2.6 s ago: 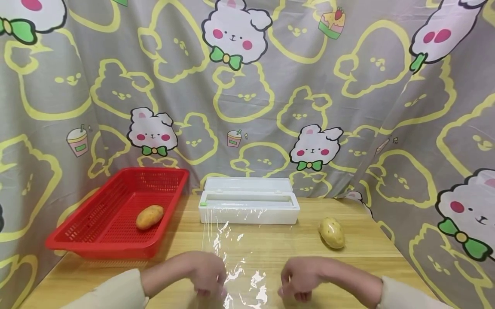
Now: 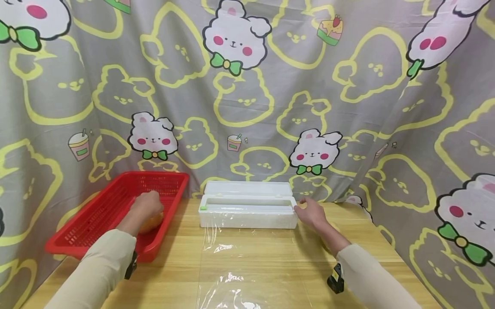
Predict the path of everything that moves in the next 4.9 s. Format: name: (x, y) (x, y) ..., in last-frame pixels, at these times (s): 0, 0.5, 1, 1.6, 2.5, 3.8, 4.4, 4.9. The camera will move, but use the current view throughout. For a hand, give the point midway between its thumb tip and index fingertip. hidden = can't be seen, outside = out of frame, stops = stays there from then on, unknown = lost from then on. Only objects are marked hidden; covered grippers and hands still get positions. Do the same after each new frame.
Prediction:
orange-brown potato: (152, 222) (153, 222) (148, 220) (152, 216) (197, 186) (262, 258) (257, 262) (257, 262)
left hand: (155, 214) (157, 213) (152, 222) (150, 219) (198, 195) (264, 266) (227, 207) (208, 208)

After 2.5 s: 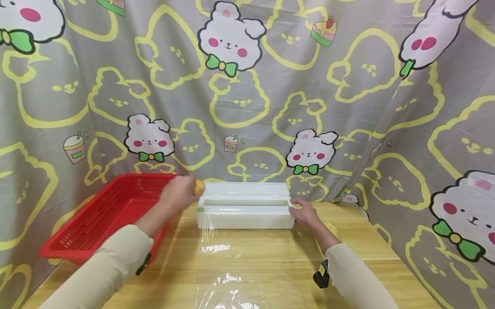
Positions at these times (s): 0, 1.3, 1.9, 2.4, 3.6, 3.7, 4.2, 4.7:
orange-brown potato: (193, 187) (260, 258) (255, 263) stops
left hand: (195, 196) (261, 266) (224, 207) (205, 209) (203, 210) stops
right hand: (292, 205) (292, 206) (292, 206) (292, 206) (292, 205) (292, 201) (252, 201) (231, 204)

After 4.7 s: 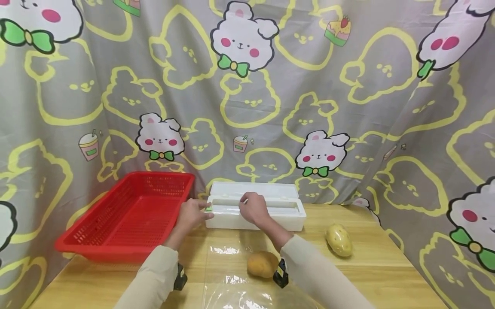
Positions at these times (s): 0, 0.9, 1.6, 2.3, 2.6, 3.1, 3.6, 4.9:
green slide cutter: (209, 209) hidden hidden hidden hidden (216, 207) (222, 208) (251, 208)
right hand: (240, 204) (207, 209) (210, 209) (210, 207) (211, 208) (218, 209) (223, 211) (255, 211)

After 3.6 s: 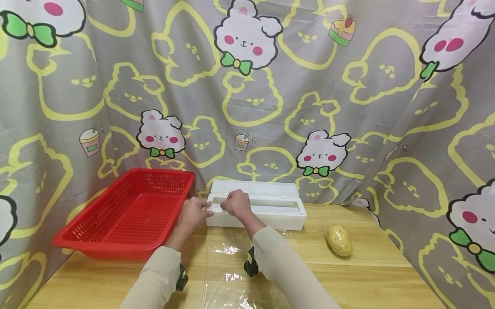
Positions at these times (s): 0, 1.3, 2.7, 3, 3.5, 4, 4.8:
green slide cutter: (223, 206) (252, 207) (294, 209) (299, 208) hidden hidden hidden
right hand: (224, 209) (256, 210) (299, 212) (303, 211) (301, 210) (299, 212) (302, 205)

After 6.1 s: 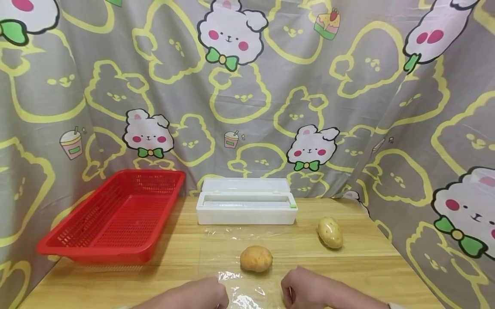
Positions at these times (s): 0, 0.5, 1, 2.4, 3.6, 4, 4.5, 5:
clear plastic wrap sheet: (251, 278) (251, 277) (252, 275) (252, 253) (252, 254) (252, 252) stops
left hand: outside outside outside (219, 244) (216, 255) (212, 240) (211, 228) (212, 227)

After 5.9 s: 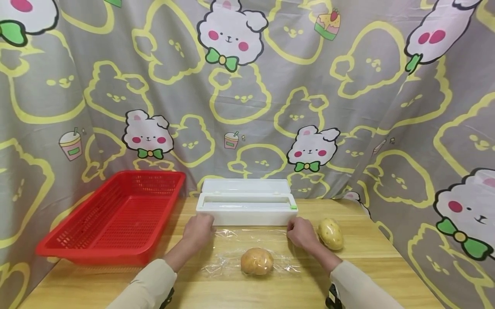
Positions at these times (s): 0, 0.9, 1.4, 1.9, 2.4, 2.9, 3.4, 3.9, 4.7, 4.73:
clear plastic wrap sheet: (251, 251) (250, 251) (251, 251) (251, 250) (252, 260) stops
left hand: (209, 231) (207, 234) (208, 231) (207, 236) (206, 249) (205, 264) (208, 273) (211, 270) (211, 263) (212, 261)
right hand: (292, 235) (290, 235) (292, 233) (295, 236) (298, 250) (299, 263) (296, 273) (293, 274) stops

